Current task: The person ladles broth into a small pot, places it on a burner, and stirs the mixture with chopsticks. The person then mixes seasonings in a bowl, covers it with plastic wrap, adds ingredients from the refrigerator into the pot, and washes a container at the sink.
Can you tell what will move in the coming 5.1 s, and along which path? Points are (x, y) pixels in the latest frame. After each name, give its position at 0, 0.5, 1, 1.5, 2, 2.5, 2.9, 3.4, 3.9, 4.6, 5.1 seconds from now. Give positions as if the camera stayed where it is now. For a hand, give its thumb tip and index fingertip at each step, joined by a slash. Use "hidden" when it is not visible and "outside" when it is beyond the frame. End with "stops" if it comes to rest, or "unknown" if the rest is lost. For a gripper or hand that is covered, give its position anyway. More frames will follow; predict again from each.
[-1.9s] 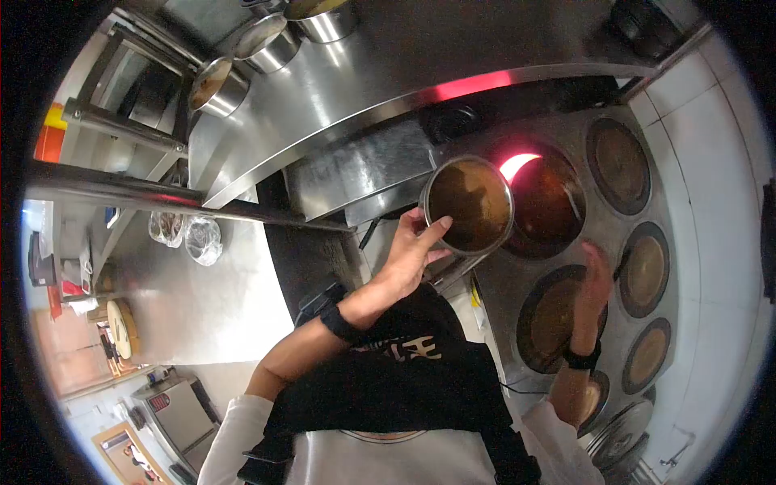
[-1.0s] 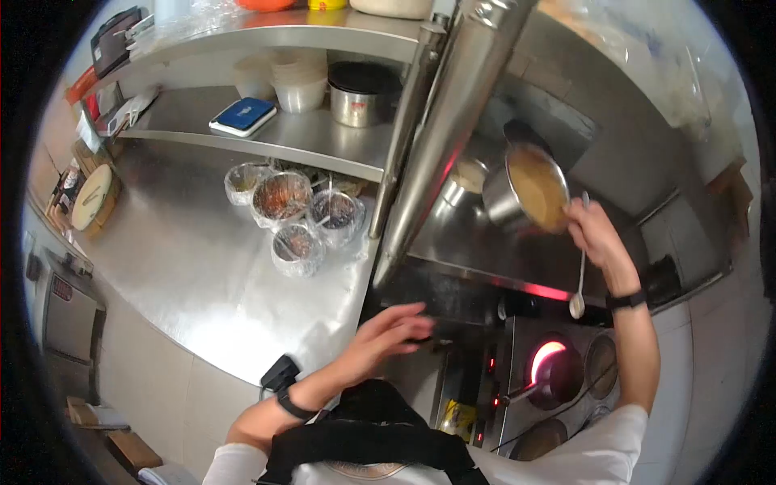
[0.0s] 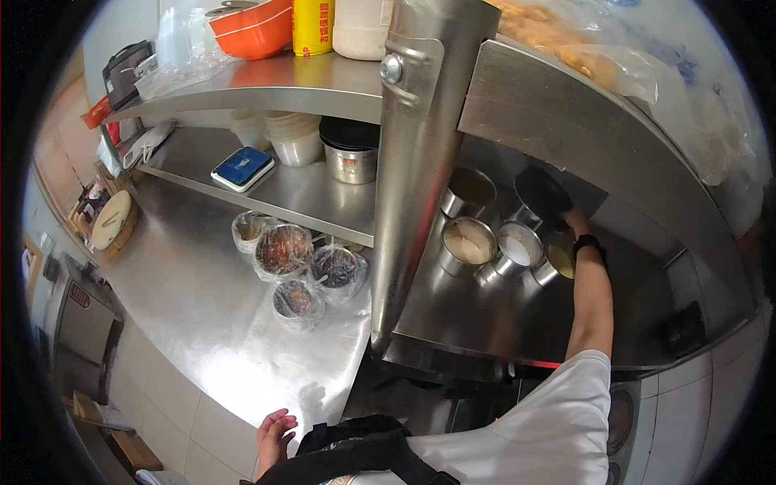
black round lid: (542, 193) (497, 168) (477, 180) hidden hidden hidden hidden hidden hidden hidden hidden
steel bowl of chili oil: (284, 251) (284, 251) (284, 251) (284, 251) (284, 251) (284, 251) (282, 249) (263, 262) (217, 298) (200, 294) (200, 294)
clear plastic wrap cover: (284, 249) (284, 249) (284, 249) (284, 249) (284, 249) (284, 249) (281, 247) (260, 259) (212, 296) (199, 294) (200, 303)
long metal spoon: hidden hidden hidden hidden hidden hidden (274, 248) (244, 248) (189, 269) (163, 262) (163, 262)
left hand: (280, 421)/(283, 414) (284, 413)/(289, 406) (284, 415)/(289, 408) (293, 431)/(300, 425) (232, 477)/(237, 471) (176, 444)/(180, 440) (151, 399)/(156, 396) (153, 329)/(160, 329) (182, 304)/(192, 304) (178, 310)/(178, 306) (175, 314)/(175, 310)
right hand: (563, 207)/(569, 201) (536, 178)/(539, 171) (542, 153)/(549, 150) (571, 216)/(568, 205) (556, 273)/(551, 258) (228, 362)/(228, 356) (266, 266)/(261, 267) (249, 283)/(248, 286) (206, 324)/(205, 329) (203, 315)/(206, 319) (216, 311)/(217, 312)

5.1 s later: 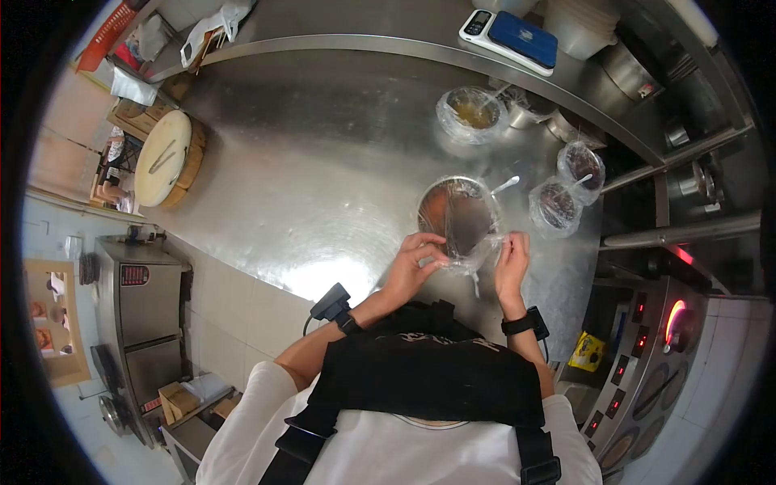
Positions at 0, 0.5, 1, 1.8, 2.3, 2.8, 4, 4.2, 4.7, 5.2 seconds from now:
steel bowl of chili oil: (460, 217) (460, 217) (460, 217) (567, 324) (645, 388) (691, 354) (705, 321) (705, 318) (700, 317) (703, 324)
clear plastic wrap cover: (467, 233) (374, 236) (340, 232) stops
long metal spoon: (497, 189) (497, 189) (472, 215) (578, 359) (641, 424) (685, 380) (708, 358) (695, 354) (687, 352) (709, 346)
left hand: (443, 265)/(444, 260) (378, 240)/(376, 230) (404, 235)/(400, 235) (527, 324)/(535, 314) (624, 387)/(629, 383) (677, 350)/(676, 352) (698, 320)/(699, 321) (698, 319)/(699, 320) (692, 319)/(693, 321) (696, 326)/(697, 328)
right hand: (509, 240)/(506, 242) (413, 240)/(409, 222) (497, 201)/(495, 203) (558, 390)/(562, 383) (627, 431)/(624, 432) (682, 395)/(678, 399) (710, 374)/(707, 373) (692, 363)/(690, 362) (677, 367)/(680, 363) (710, 369)/(708, 368)

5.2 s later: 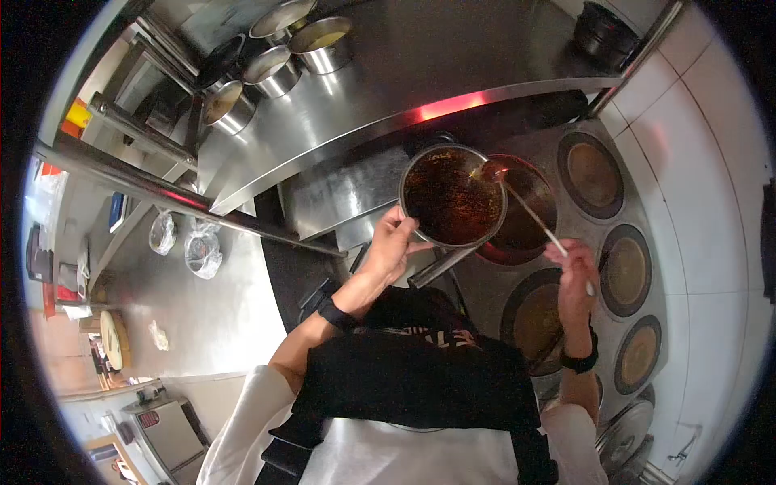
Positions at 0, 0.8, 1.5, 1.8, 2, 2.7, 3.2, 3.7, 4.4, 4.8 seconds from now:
steel bowl of chili oil: (453, 196) (460, 200) (409, 216) (323, 273) (259, 321) (186, 341) (173, 302) stops
long metal spoon: (531, 213) (536, 220) (559, 214) (440, 219) (364, 267) (234, 308) (228, 277) stops
left hand: (415, 219)/(417, 221) (422, 221)/(424, 223) (374, 252)/(372, 254) (286, 325)/(282, 314) (237, 366)/(232, 350) (179, 369)/(183, 373) (160, 349)/(156, 345) (133, 342)/(136, 335) (131, 334)/(135, 332) (133, 331)/(142, 335)
right hand: (581, 256)/(568, 258) (592, 248)/(580, 250) (559, 262)/(558, 248) (433, 324)/(419, 319) (280, 359)/(282, 359) (191, 349)/(193, 351) (178, 318)/(181, 319) (142, 340)/(141, 330) (148, 339)/(152, 328) (151, 344)/(153, 338)

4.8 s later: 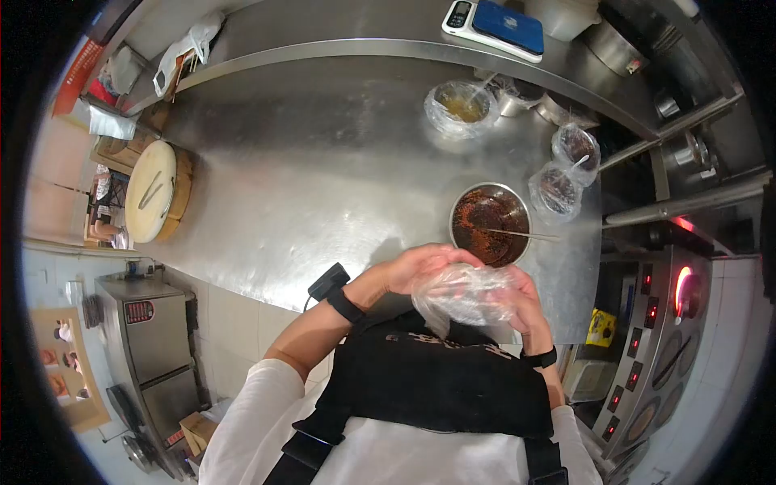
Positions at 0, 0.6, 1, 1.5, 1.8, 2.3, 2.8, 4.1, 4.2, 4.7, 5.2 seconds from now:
steel bowl of chili oil: (490, 226) (490, 226) (490, 226) (496, 172) (512, 133) (519, 132) stops
clear plastic wrap cover: (464, 296) (494, 224) (491, 223) (496, 170) (511, 131) (521, 129) stops
long metal spoon: (519, 234) (519, 234) (519, 234) (532, 156) hidden hidden hidden hidden hidden hidden hidden
steel refrigerator door: hidden hidden hidden hidden hidden (219, 256) (219, 256) (191, 334) (192, 325) (190, 317) (180, 303)
clear plastic box of cauliflower: hidden hidden hidden hidden hidden hidden hidden (231, 218) (238, 205) (241, 201) (222, 238)
left hand: (453, 252)/(471, 269) (477, 183)/(476, 186) (475, 176)/(471, 175) (360, 245)/(362, 245) (323, 294)/(325, 291) (322, 408)/(326, 407) (261, 396)/(254, 384) (177, 390)/(176, 391) (175, 393)/(173, 393) (165, 369)/(160, 365) (161, 338)/(154, 333)
right hand: (495, 295)/(489, 281) (538, 231)/(537, 233) (537, 239)/(530, 239) (507, 204)/(500, 208) (535, 164)/(532, 168) (430, 256)/(425, 249) (245, 326)/(243, 317) (239, 231)/(241, 230) (243, 212)/(251, 213) (243, 207)/(248, 202) (226, 251)/(231, 248)

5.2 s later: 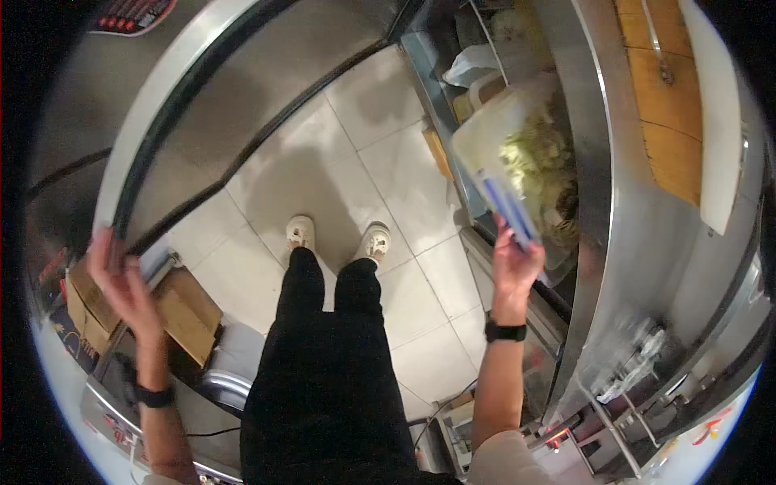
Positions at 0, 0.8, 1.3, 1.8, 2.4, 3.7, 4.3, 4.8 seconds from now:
steel refrigerator door: (224, 115) (254, 92) stops
clear plastic box of cauliflower: (521, 176) (429, 435) (626, 370) (640, 362) (655, 369) (643, 343) (650, 338) (619, 361)
small bowl of sliced vegetables: (559, 209) (529, 433) (644, 373) (630, 340) (638, 379) (618, 374) stops
small bowl of white noodles: hidden hidden hidden hidden (659, 372) (657, 385) (590, 399) (590, 399)
left hand: (127, 259)/(105, 234) outside/(269, 454) (571, 424)/(593, 363) (617, 381)/(632, 323) (651, 366)/(667, 356) (621, 367)/(637, 309) (630, 347)/(646, 314) (559, 413)/(571, 387)
right hand: (530, 237)/(519, 216) (448, 484)/(448, 457) (593, 415)/(588, 403) (625, 368)/(621, 368) (624, 400)/(623, 401) (640, 402)/(639, 404) (576, 406)/(572, 398) (588, 401)/(583, 386)

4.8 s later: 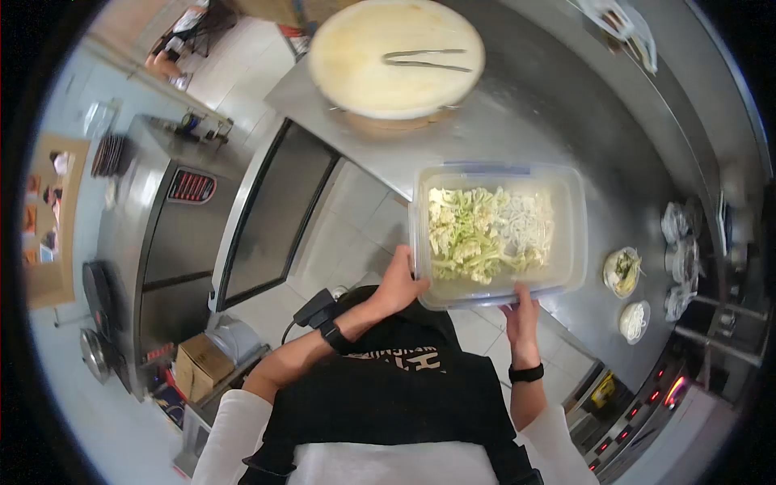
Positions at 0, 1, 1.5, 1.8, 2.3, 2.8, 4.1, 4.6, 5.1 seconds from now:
clear plastic box of cauliflower: (498, 235) (410, 209) (475, 150) (469, 153) (469, 153) (469, 153) hidden hidden hidden
basket in white plastic bag: (352, 169) (352, 169) (352, 169) (352, 169) (393, 162) (368, 178) (249, 305) (283, 269) (382, 300)
left hand: (423, 278)/(413, 256) (345, 361)/(343, 354) (350, 350)/(350, 345) (352, 347)/(352, 341) (353, 348)/(354, 342) (345, 340)/(343, 331) (284, 328)/(248, 299) (302, 324)/(277, 292) (278, 320)/(278, 276)
right hand: (518, 286)/(517, 280) (433, 244)/(435, 240) (494, 171)/(484, 173) (430, 185)/(426, 185) (447, 177)/(442, 179) (416, 224)/(416, 223) (309, 264)/(309, 238) (410, 308)/(404, 288) (449, 358)/(454, 346)

